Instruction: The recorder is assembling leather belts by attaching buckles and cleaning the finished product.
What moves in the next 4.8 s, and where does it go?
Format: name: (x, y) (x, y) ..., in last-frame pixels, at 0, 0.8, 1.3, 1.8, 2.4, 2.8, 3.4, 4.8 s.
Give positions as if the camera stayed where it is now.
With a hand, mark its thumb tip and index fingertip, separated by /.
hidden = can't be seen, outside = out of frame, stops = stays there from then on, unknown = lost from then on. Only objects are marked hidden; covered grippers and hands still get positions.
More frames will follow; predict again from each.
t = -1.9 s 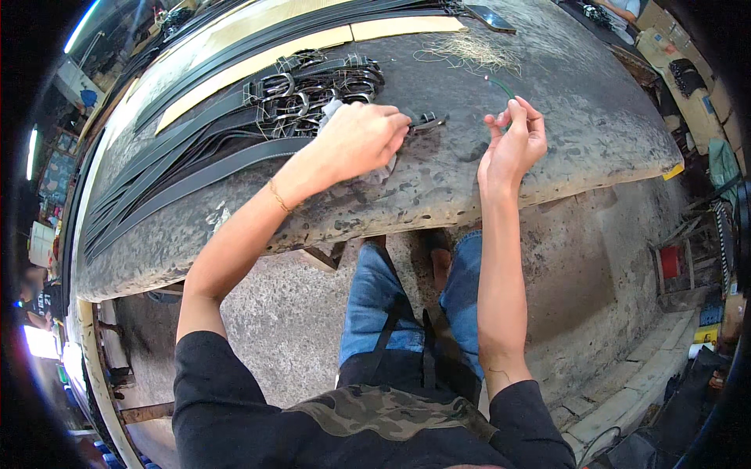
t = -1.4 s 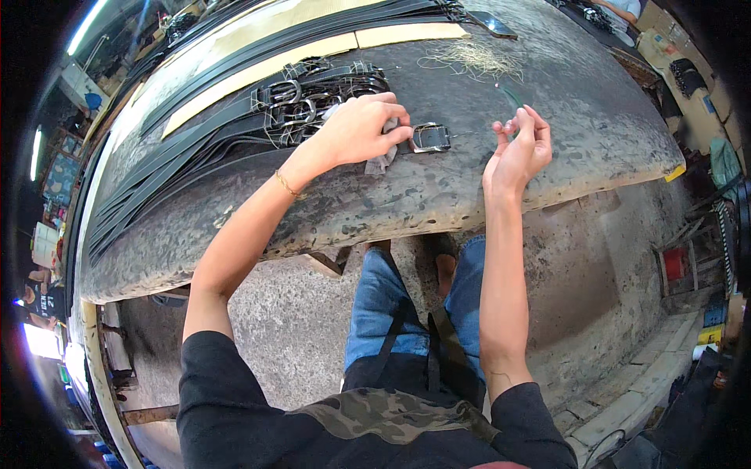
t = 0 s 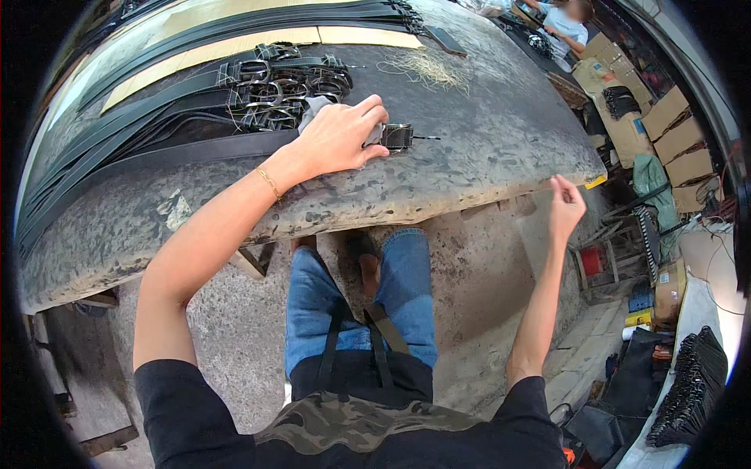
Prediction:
black leather belt with metal buckle: (223, 147) (227, 148) (221, 150) (254, 150) (261, 150) (258, 149) (258, 150) (239, 150)
grey cloth rag: (317, 115) (321, 122) (335, 141) (338, 143) (341, 144) (341, 143) (344, 143) (347, 145)
curved green incense stick with glowing tip: (552, 171) (561, 166) (424, 79) (420, 100) (415, 109) (415, 107) (409, 118) (396, 127)
left hand: (386, 154)/(379, 123) (406, 150)/(398, 120) (381, 118)/(369, 111) (387, 131)/(381, 127) (381, 127)/(381, 122) (383, 124)/(378, 118) (388, 123)/(378, 121) (378, 132)/(367, 132)
right hand: (555, 181)/(555, 177) (561, 177)/(562, 180) (434, 97)/(432, 88) (435, 106)/(430, 103) (430, 110)/(426, 111) (432, 108)/(426, 108) (422, 116)/(421, 116) (413, 126)/(409, 124)

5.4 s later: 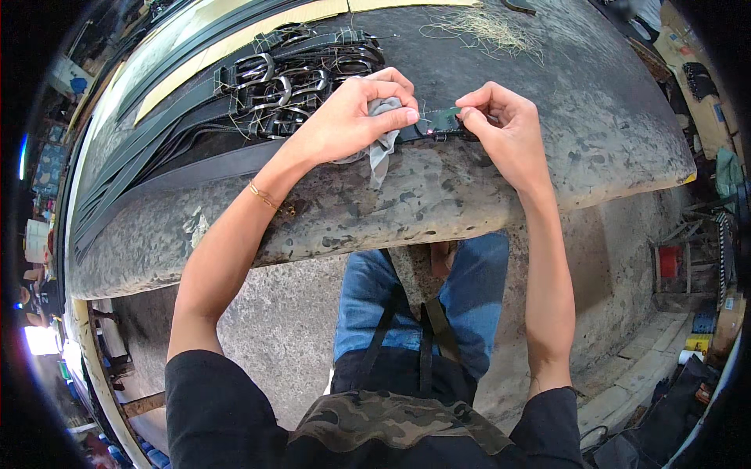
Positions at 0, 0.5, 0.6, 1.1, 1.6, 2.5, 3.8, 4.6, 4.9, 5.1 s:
black leather belt with metal buckle: (252, 158) (252, 158) (250, 157) (250, 157) (253, 155) (271, 151) (239, 156) stops
grey cloth rag: (381, 138) (384, 130) (390, 113) (389, 62) (384, 132) (381, 137) (334, 88) (328, 96) stops
curved green incense stick with glowing tip: (444, 116) (465, 88) (503, 71) (539, 64) (477, 103) (467, 112) (517, 81) (443, 97) stops
left hand: (417, 120)/(406, 122) (417, 98)/(404, 104) (423, 73)/(412, 79) (423, 23)/(418, 15) (438, 129)/(433, 120) (437, 123)/(429, 118) (411, 107)/(418, 103) (401, 105)/(407, 98) stops
right hand: (465, 111)/(460, 109) (488, 89)/(482, 87) (521, 81)/(514, 76) (554, 80)/(550, 75) (506, 104)/(501, 99) (487, 114)/(485, 112) (533, 92)/(530, 86) (462, 91)/(460, 91) stops

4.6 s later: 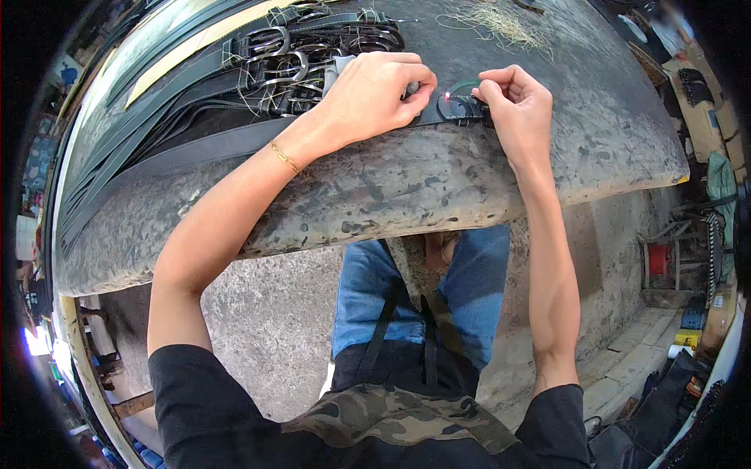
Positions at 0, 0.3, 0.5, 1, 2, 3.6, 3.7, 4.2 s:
grey cloth rag: (346, 76) (347, 74) (345, 72) (419, 11) (454, 130) (451, 141) stops
curved green incense stick with glowing tip: (464, 86) (463, 87) (462, 83) (582, 71) (665, 144) (645, 174) (648, 171) (641, 172)
left hand: (422, 90)/(428, 83) (423, 91)/(429, 81) (423, 88)/(428, 79) (494, 27)/(488, 20) (427, 161)/(441, 144) (425, 176)/(435, 159) stops
right hand: (483, 82)/(480, 82) (482, 82)/(480, 84) (483, 80)/(480, 78) (576, 94)/(579, 89) (654, 153)/(657, 147) (638, 183)/(639, 175) (651, 184)/(650, 172) (641, 158)/(640, 149)

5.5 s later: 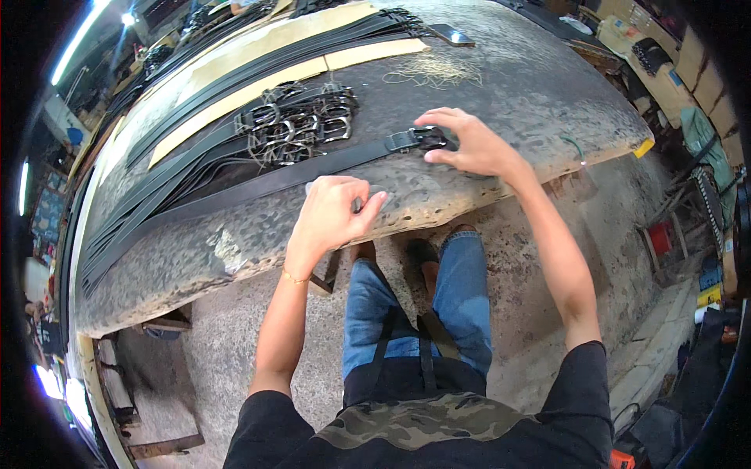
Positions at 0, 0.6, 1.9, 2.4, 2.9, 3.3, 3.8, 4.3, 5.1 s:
black leather belt with metal buckle: (264, 184) (242, 175) (199, 135) (192, 68) (246, 76) (253, 71) (266, 79) (260, 79) (258, 71)
grey cloth rag: (346, 202) (351, 197) (330, 185) (80, 237) (144, 169) (176, 150) stops
left hand: (379, 197)/(354, 208) (375, 186)/(363, 187) (309, 154)/(322, 155) (68, 224)/(77, 220) (134, 158)/(138, 167) (173, 146)/(166, 138) (180, 148)/(184, 140) stops
right hand: (433, 145)/(427, 123) (421, 126)/(421, 126) (432, 107)/(430, 107) (449, 8)/(449, 8) (432, 38)/(435, 41) (445, 38)/(447, 42) (444, 59)/(464, 66) (442, 60)/(451, 66) (440, 44)/(449, 50)

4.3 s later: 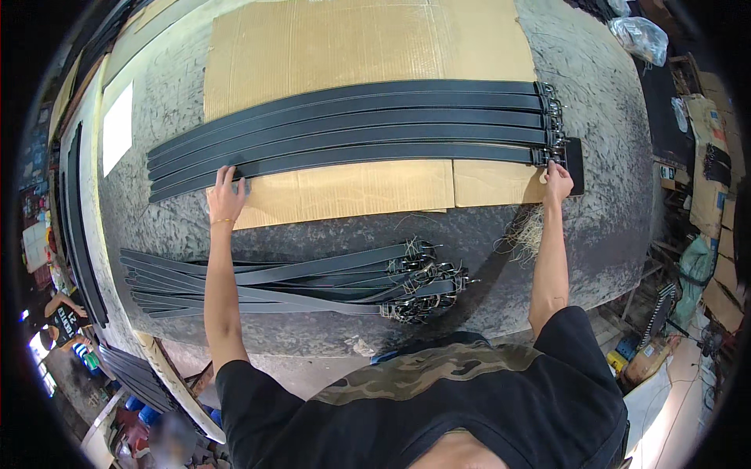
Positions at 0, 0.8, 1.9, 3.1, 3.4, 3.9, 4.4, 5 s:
black leather belt with metal buckle: (364, 152) (368, 156) (318, 164) (370, 163) (372, 162) (382, 158) (402, 170) (402, 170)
grey cloth rag: (241, 188) (244, 192) (244, 174) (306, 188) (301, 188) (307, 184) (399, 273) (441, 301)
left hand: (240, 181)/(232, 168) (242, 184)/(236, 171) (222, 168)/(205, 170) (310, 180)/(303, 156) (305, 178)/(299, 158) (307, 173)/(306, 156) (400, 269)/(393, 270) (435, 314)/(440, 302)
right hand: (548, 161)/(551, 164) (559, 161)/(561, 162) (553, 161)/(563, 160) (535, 156)/(544, 165) (534, 155)/(544, 166) (535, 162)/(535, 164) (453, 243)/(454, 235) (560, 301)/(563, 295)

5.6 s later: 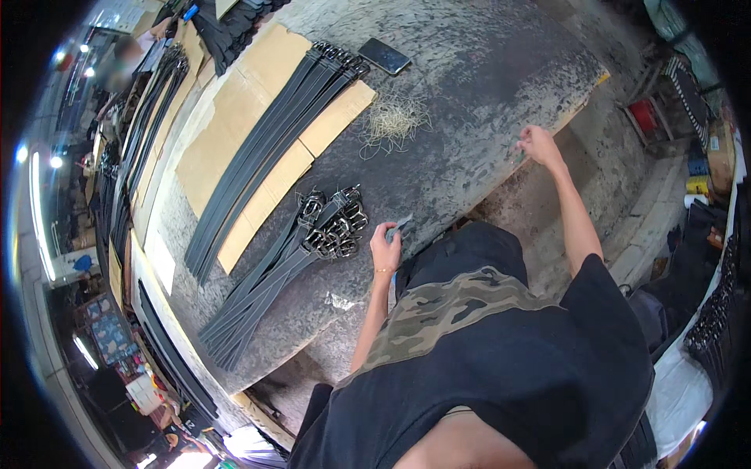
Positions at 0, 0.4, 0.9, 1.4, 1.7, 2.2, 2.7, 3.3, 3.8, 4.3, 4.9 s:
grey cloth rag: (397, 227) (394, 218) (402, 228) (399, 230) (399, 229) (400, 228) (398, 229) (412, 222) (491, 162) (438, 228) (422, 234)
curved green incense stick with glowing tip: (519, 144) (522, 139) (509, 173) (504, 153) (492, 169) (495, 160) (497, 165) (515, 161) (578, 214) (531, 177) (500, 167)
left hand: (397, 234)/(394, 227) (399, 227)/(391, 215) (405, 241)/(401, 232) (404, 239)/(399, 234) (404, 239)/(399, 233) (403, 237)/(399, 232) (402, 237)/(399, 232) (415, 229)/(409, 214) (496, 170)/(504, 155) (431, 213)/(438, 211) (410, 221)/(415, 216)
right hand: (520, 144)/(524, 140) (527, 140)/(523, 135) (514, 173)/(512, 170) (506, 166)/(509, 160) (500, 176)/(499, 172) (500, 172)/(500, 166) (505, 170)/(507, 166) (516, 176)/(516, 170) (586, 215)/(585, 212) (542, 184)/(538, 180) (512, 176)/(509, 175)

